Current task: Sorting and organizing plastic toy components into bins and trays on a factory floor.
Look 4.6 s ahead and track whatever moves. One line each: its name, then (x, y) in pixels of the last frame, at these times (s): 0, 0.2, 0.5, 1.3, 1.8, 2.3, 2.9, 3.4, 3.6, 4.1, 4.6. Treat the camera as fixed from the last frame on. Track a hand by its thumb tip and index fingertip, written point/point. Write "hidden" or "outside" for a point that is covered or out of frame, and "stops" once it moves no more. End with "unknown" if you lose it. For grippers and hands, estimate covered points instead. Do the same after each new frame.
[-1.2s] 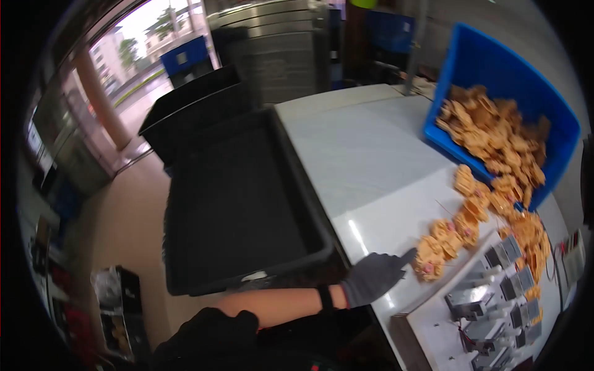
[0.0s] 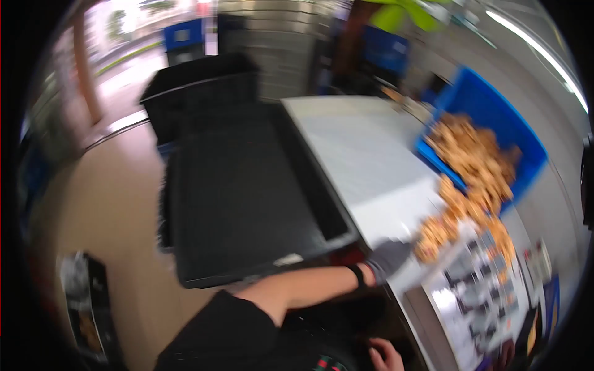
maroon cloth: hidden (505, 349) (505, 349) (505, 349) (505, 349) (505, 349) (496, 360) (494, 358) (496, 357) (486, 360) (511, 328)
left hand: (404, 253)/(410, 242) (390, 244)/(393, 233) (393, 243)/(404, 221) (400, 237)/(408, 210) (423, 201)/(423, 188) (355, 166)/(357, 143) (386, 167)/(376, 148) (408, 112)/(405, 102) (402, 112)/(395, 101) (401, 111)/(393, 95) (423, 141)/(423, 114)
right hand: (373, 350)/(372, 342) (385, 359)/(381, 356) (425, 369)/(419, 370) outside outside/(470, 369) (501, 365)/(500, 367) (485, 368)/(495, 364) (483, 367)/(493, 362) (485, 365)/(493, 361) (478, 364)/(483, 362) (525, 336)/(527, 334)

